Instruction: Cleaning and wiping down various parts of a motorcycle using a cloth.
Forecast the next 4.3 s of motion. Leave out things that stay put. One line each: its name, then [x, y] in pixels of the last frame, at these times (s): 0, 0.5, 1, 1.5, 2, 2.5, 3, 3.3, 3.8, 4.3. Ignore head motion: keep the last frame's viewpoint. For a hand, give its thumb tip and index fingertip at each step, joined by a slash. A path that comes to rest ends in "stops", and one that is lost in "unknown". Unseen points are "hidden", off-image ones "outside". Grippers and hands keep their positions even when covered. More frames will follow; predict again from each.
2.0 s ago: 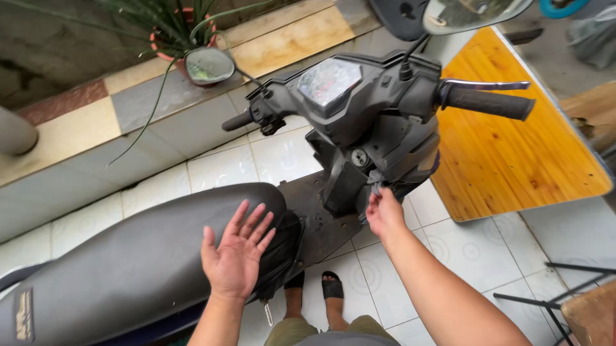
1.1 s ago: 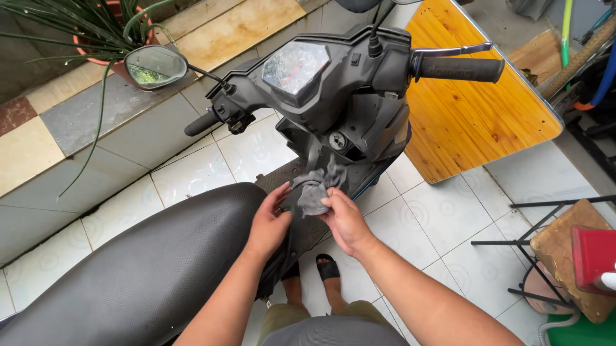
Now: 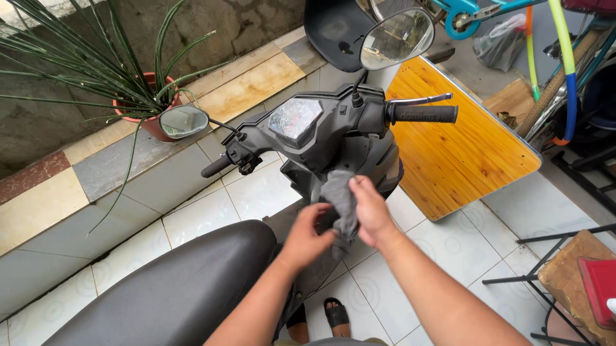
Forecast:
gray cleaning cloth: [342, 207] [292, 184] [284, 123] [297, 117] [307, 117] [295, 113] [292, 113] [312, 116] [342, 124] [355, 122]
left hand: [334, 232]/[328, 206] [257, 152]/[277, 142] [310, 120]/[293, 107] [324, 108]/[313, 96] [337, 137]/[325, 107] [320, 115]/[304, 98] [311, 114]/[292, 95] [335, 141]/[335, 120] [365, 158]/[363, 133] [369, 156]/[370, 127]
right hand: [355, 179]/[347, 181] [371, 139]/[385, 114] [363, 147]/[398, 91] [360, 145]/[393, 93] [361, 144]/[392, 94] [360, 145]/[391, 94] [361, 147]/[391, 93] [423, 143]/[436, 120] [429, 134]/[433, 125] [421, 133]/[435, 125]

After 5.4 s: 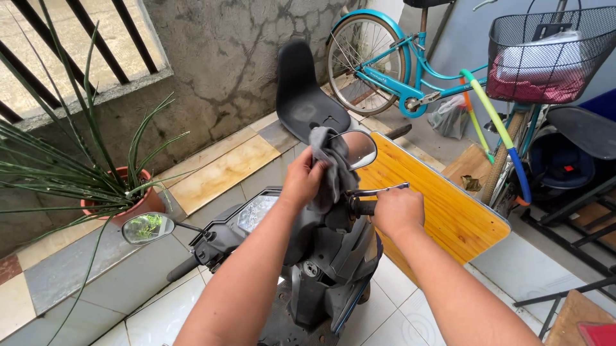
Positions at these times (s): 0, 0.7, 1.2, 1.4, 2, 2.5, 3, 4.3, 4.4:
gray cleaning cloth: [330, 165] [355, 144] [372, 134] [370, 137] [340, 162] [339, 169] [332, 179] [319, 222] [320, 216]
left hand: [332, 169]/[328, 146] [356, 134]/[347, 132] [381, 131]/[361, 124] [368, 124]/[348, 128] [334, 150]/[327, 149] [342, 161]/[334, 148] [325, 170]/[326, 163] [344, 233]/[347, 217] [348, 230]/[348, 213]

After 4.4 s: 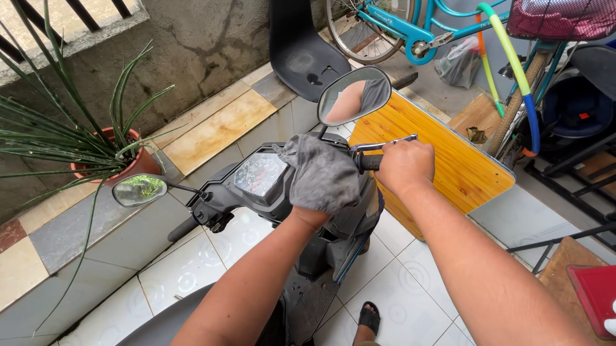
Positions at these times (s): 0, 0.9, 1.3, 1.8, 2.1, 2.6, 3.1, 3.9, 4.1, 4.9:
gray cleaning cloth: [321, 173] [392, 158] [357, 172] [255, 202] [304, 202] [279, 168] [272, 160] [251, 170] [266, 160] [278, 171]
left hand: [351, 188]/[351, 169] [438, 166]/[417, 164] [393, 171]/[385, 137] [292, 214]/[284, 205] [343, 195]/[321, 170] [314, 192]/[307, 176] [303, 176]/[291, 171] [285, 158]/[273, 159] [311, 174]/[291, 147] [297, 199]/[298, 176]
right hand: [382, 168]/[389, 160] [437, 157]/[424, 162] [424, 169]/[416, 172] [385, 199]/[381, 198] [365, 181]/[365, 175] [310, 162]/[309, 148] [305, 183]/[305, 151] [320, 169]/[323, 149] [329, 159]/[343, 131] [324, 153]/[335, 126]

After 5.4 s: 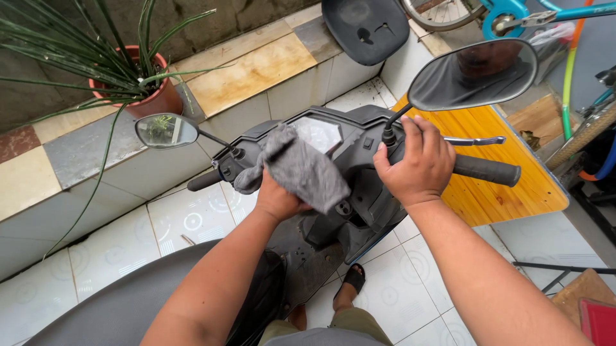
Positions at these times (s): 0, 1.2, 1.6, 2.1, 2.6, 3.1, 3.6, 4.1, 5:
gray cleaning cloth: [298, 168] [226, 189] [255, 180] [212, 196] [212, 189] [214, 174] [200, 173] [191, 166] [182, 141]
left hand: [319, 196]/[311, 158] [252, 198]/[251, 185] [283, 193]/[283, 178] [235, 193]/[233, 190] [177, 190]/[190, 172] [197, 148]/[197, 144] [181, 143]/[176, 142] [152, 136]/[166, 135] [242, 157]/[232, 147]
right hand: [383, 147]/[405, 118] [307, 173]/[308, 142] [308, 173]/[308, 143] [310, 171]/[310, 141] [307, 170]/[308, 141] [276, 179]/[279, 138] [277, 177]/[279, 137] stops

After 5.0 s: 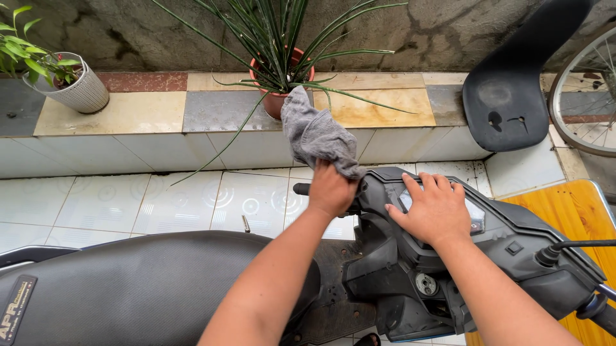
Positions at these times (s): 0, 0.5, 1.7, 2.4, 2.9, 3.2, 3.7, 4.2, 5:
gray cleaning cloth: [319, 136] [335, 163] [311, 180] [351, 180] [345, 180] [341, 186] [327, 190] [349, 197] [326, 195]
left hand: [362, 175]/[355, 161] [351, 219]/[359, 209] [313, 195]/[308, 177] [350, 147]/[349, 154] [347, 156]/[347, 156] [367, 181]/[349, 169] [342, 202]/[341, 190] [386, 221]/[383, 208] [356, 214]/[351, 205]

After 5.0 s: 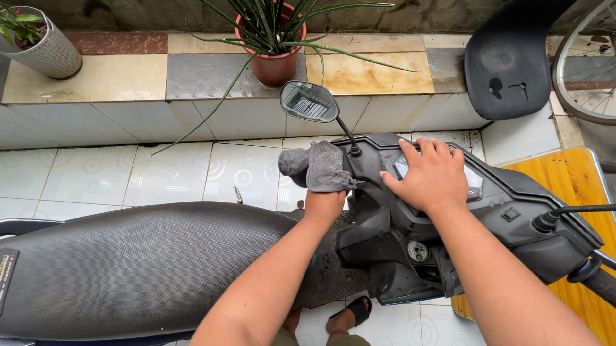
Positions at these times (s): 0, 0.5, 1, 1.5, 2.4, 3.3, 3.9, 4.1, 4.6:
gray cleaning cloth: [318, 167] [317, 165] [317, 168] [297, 179] [311, 156] [339, 187] [310, 193] [312, 182] [319, 171]
left hand: [348, 187]/[343, 177] [332, 171]/[327, 177] [340, 165]/[332, 167] [286, 176]/[290, 170] [302, 168]/[306, 149] [350, 219]/[349, 196] [316, 194]/[321, 191] [324, 196]/[327, 189] [338, 178]/[329, 171]

